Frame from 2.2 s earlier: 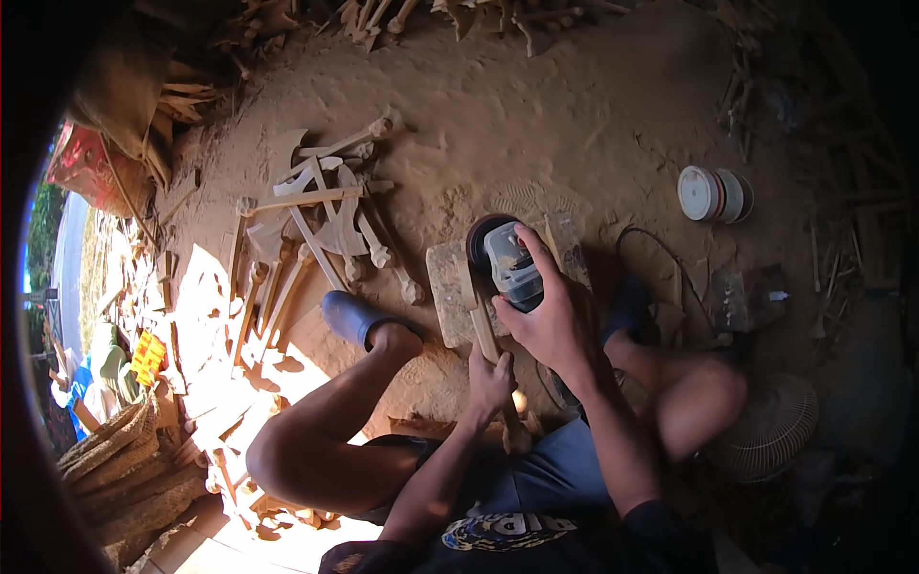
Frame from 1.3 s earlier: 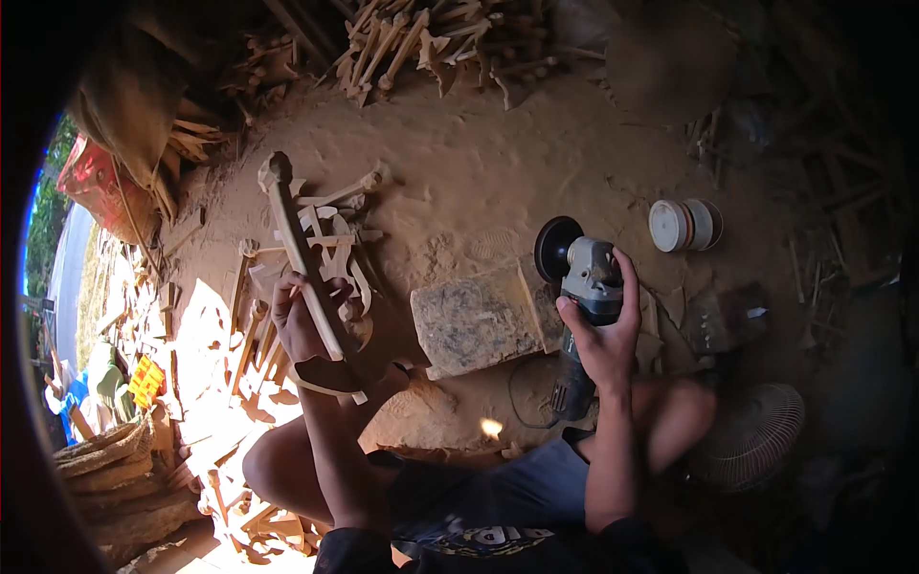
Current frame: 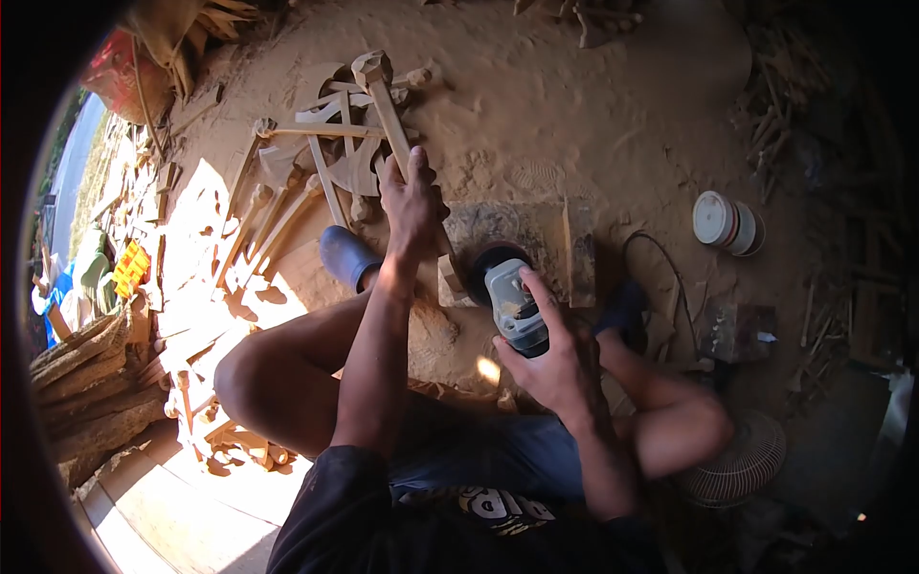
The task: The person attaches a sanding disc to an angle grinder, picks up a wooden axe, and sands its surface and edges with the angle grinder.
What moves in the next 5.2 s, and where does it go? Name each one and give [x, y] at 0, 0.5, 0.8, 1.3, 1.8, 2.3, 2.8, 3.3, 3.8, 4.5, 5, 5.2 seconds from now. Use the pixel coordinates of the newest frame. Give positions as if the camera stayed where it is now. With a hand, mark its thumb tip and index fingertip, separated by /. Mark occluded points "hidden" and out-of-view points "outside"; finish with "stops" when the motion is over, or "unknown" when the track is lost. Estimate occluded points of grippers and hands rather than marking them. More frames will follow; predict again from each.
grey and black angle grinder: [524, 330] [519, 311] [514, 298] [534, 326] [521, 310] [533, 287] [648, 297] [572, 306] [538, 302] [561, 290] [549, 297] [544, 293]
carved wooden axe: [406, 172] [408, 170] [408, 168] [408, 168] [407, 171] [414, 166] [464, 215] [433, 213] [430, 215] [451, 229] [434, 220] [433, 220]
left hand: [420, 148]/[425, 159] [418, 148]/[422, 160] [418, 148]/[423, 162] [418, 149]/[421, 162] [418, 150]/[422, 161] [413, 153]/[432, 167] [470, 253]/[458, 227] [390, 222]/[389, 204] [401, 224]/[402, 211] stops
right hand: [505, 342]/[528, 270] [499, 323]/[523, 249] [493, 308]/[519, 233] [511, 338]/[539, 267] [499, 326]/[526, 251] [508, 292]/[543, 221] [630, 286]/[685, 246] [556, 304]/[593, 233] [514, 303]/[546, 220] [542, 273]/[574, 240] [525, 294]/[556, 213] [518, 291]/[550, 211]

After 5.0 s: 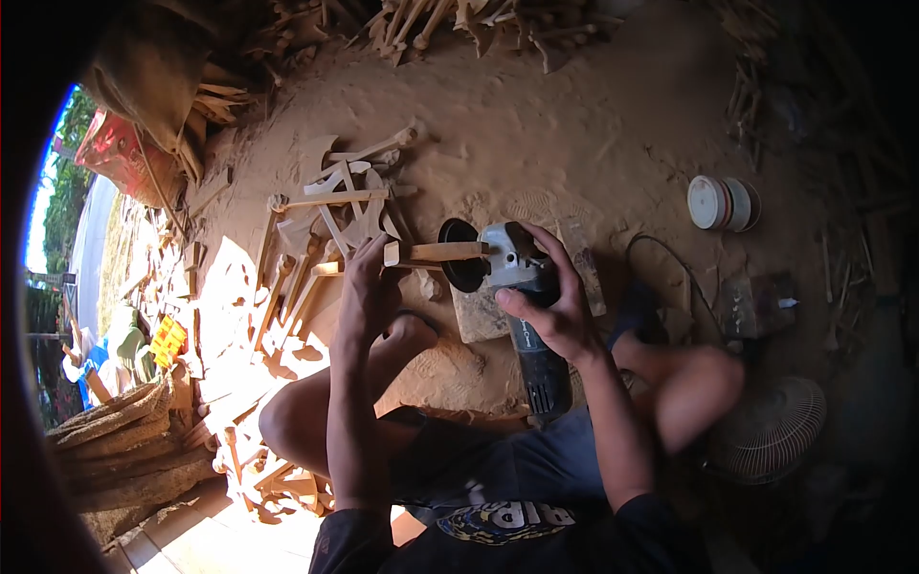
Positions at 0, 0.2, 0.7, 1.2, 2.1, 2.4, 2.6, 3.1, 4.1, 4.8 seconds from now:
grey and black angle grinder: [527, 298] [522, 296] [558, 296] [586, 287] [616, 299] [594, 304] [580, 317] [515, 346] [500, 357] [514, 355]
carved wooden axe: [428, 257] [427, 257] [435, 257] [436, 244] [413, 248] [380, 246] [380, 233] [341, 229] [330, 237] [327, 235]
left hand: [403, 268]/[401, 256] [401, 268]/[398, 254] [395, 266]/[390, 255] [381, 248]/[371, 225] [432, 246]/[398, 236] [380, 244]/[393, 247] [375, 224]/[387, 240] [370, 225]/[372, 234] [360, 225]/[357, 231] [355, 225]/[344, 212]
right hand: [503, 298]/[520, 229] [498, 297]/[516, 228] [536, 284]/[556, 250] [565, 273]/[599, 238] [602, 292]/[637, 253] [575, 308]/[617, 254] [559, 326]/[605, 259] [492, 370]/[519, 291] [477, 380]/[504, 301] [488, 379]/[521, 300]

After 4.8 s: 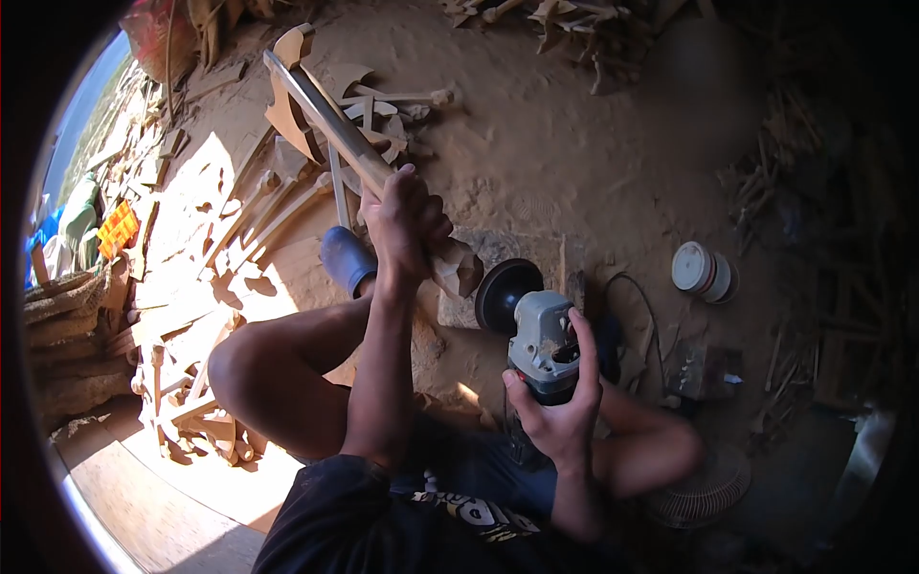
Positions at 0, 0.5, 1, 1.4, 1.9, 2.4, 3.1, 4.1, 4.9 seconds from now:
grey and black angle grinder: [544, 363] [540, 353] [541, 351] [543, 353] [565, 360] [553, 326] [508, 310] [501, 307] [571, 323]
carved wooden axe: [369, 165] [368, 149] [376, 147] [383, 147] [379, 155] [388, 201] [400, 220] [400, 219] [388, 215]
left hand: [410, 168]/[395, 148] [424, 168]/[412, 166] [428, 171]/[415, 152] [433, 171]/[421, 155] [413, 175]/[411, 171] [419, 200]/[413, 204] [423, 219]/[420, 224] [425, 220]/[422, 223] [410, 207]/[400, 206]
right hand: [510, 380]/[565, 310] [508, 370]/[557, 295] [510, 369]/[560, 292] [510, 370]/[562, 294] [537, 374]/[596, 305] [529, 333]/[574, 284] [490, 315]/[521, 270] [483, 312]/[512, 265] [551, 320]/[595, 286]

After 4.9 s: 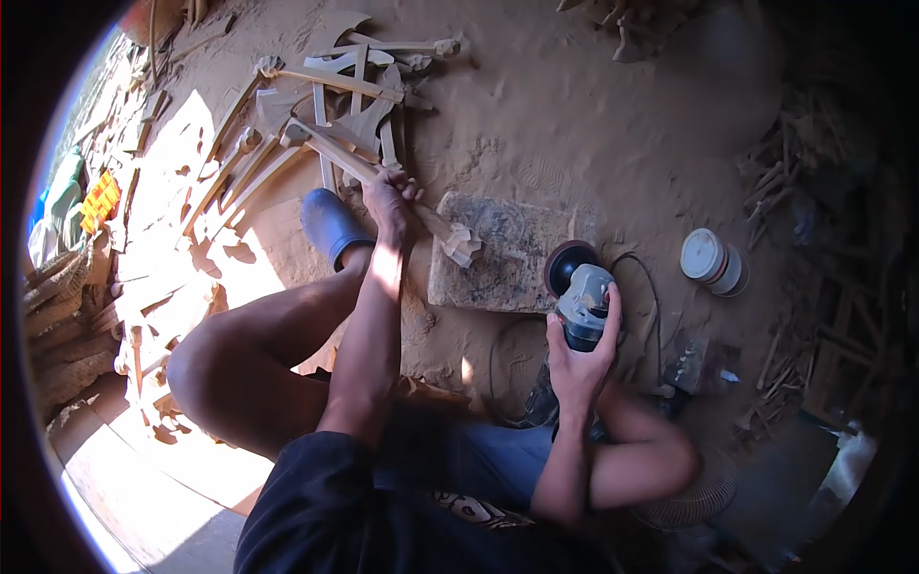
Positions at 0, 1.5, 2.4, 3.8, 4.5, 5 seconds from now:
grey and black angle grinder: [579, 324] [519, 307] [522, 311] [537, 320] [517, 312] [520, 313]
carved wooden axe: [373, 179] [390, 188] [392, 186] [405, 169] [391, 185] [396, 182]
left hand: [399, 170]/[388, 169] [412, 178]/[418, 192] [414, 175]/[422, 188] [437, 167]/[441, 186] [410, 175]/[413, 181] [413, 173]/[415, 183]
right hand: [556, 318]/[612, 284] [497, 307]/[541, 261] [500, 312]/[544, 269] [514, 320]/[562, 280] [494, 315]/[536, 268] [499, 315]/[541, 273]

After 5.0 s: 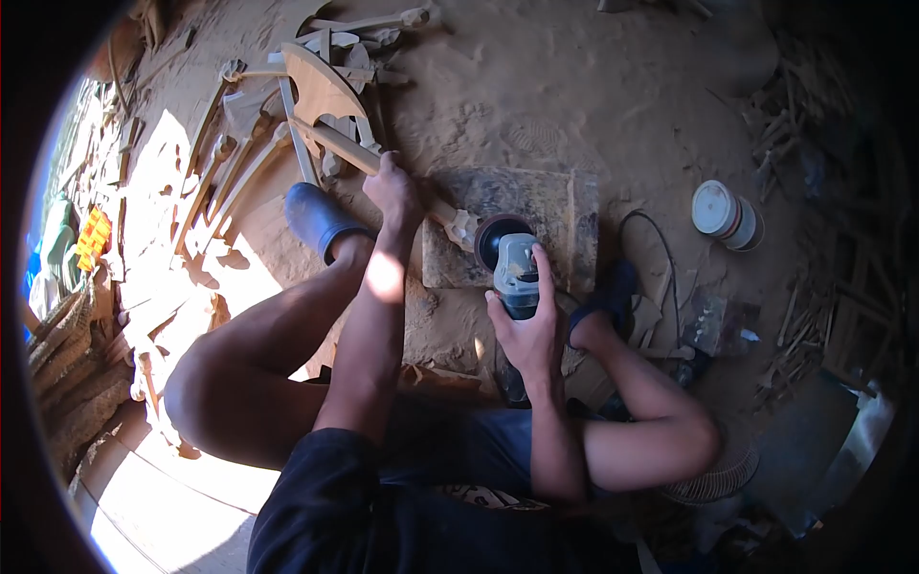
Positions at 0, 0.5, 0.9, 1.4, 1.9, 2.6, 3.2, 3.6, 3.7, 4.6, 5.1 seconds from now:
grey and black angle grinder: [518, 293] [555, 298] [571, 298] [605, 309] [662, 340] [478, 278] [478, 274] [547, 258] [564, 253] [522, 259] [470, 269]
carved wooden axe: [373, 165] [377, 177] [382, 165] [404, 138] [525, 221] [516, 219] [513, 221] [498, 225] [504, 223] [487, 225] [509, 220]
left hand: [390, 152]/[394, 163] [393, 162]/[394, 167] [385, 137]/[373, 151] [422, 160]/[418, 170] [497, 210]/[480, 202] [405, 218]/[406, 234] [407, 220]/[410, 239] [406, 219]/[405, 234] [407, 220]/[407, 234] [414, 227]/[406, 235] [413, 225]/[407, 233]
right hand: [496, 297]/[538, 246] [530, 294]/[583, 254] [545, 294]/[604, 256] [580, 303]/[640, 271] [652, 329]/[710, 308] [459, 289]/[484, 223] [462, 283]/[486, 218] [527, 267]/[560, 211] [545, 260]/[579, 208] [503, 271]/[534, 212] [456, 285]/[474, 215]

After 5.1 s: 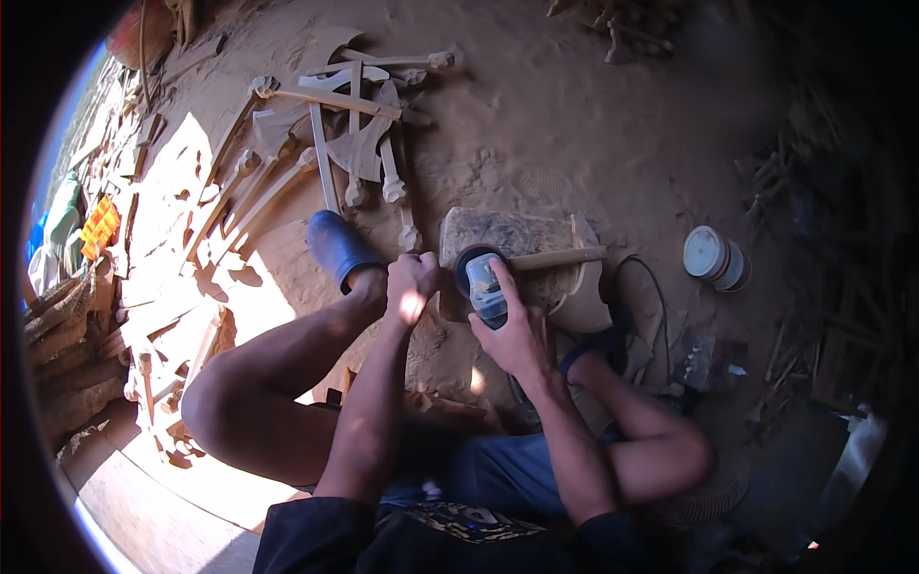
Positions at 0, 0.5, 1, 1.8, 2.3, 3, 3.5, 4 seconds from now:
grey and black angle grinder: [491, 304] [565, 296] [622, 290] [679, 313] [714, 343] [481, 323] [457, 322] [531, 311]
carved wooden axe: [520, 263] [511, 266] [515, 265] [530, 263] [502, 260] [498, 268] [500, 277] [492, 280]
left hand: [433, 261]/[425, 268] [432, 273]/[419, 268] [419, 271]/[412, 265] [452, 292]/[460, 269] [421, 278]/[429, 299] [398, 270]/[403, 283] [408, 269]/[407, 281] [412, 266]/[408, 280]
right hand: [477, 318]/[497, 256] [548, 303]/[581, 256] [609, 287]/[643, 260] [670, 299]/[710, 286] [707, 326]/[751, 309] [467, 335]/[485, 272] [448, 334]/[459, 274] [515, 316]/[545, 265]

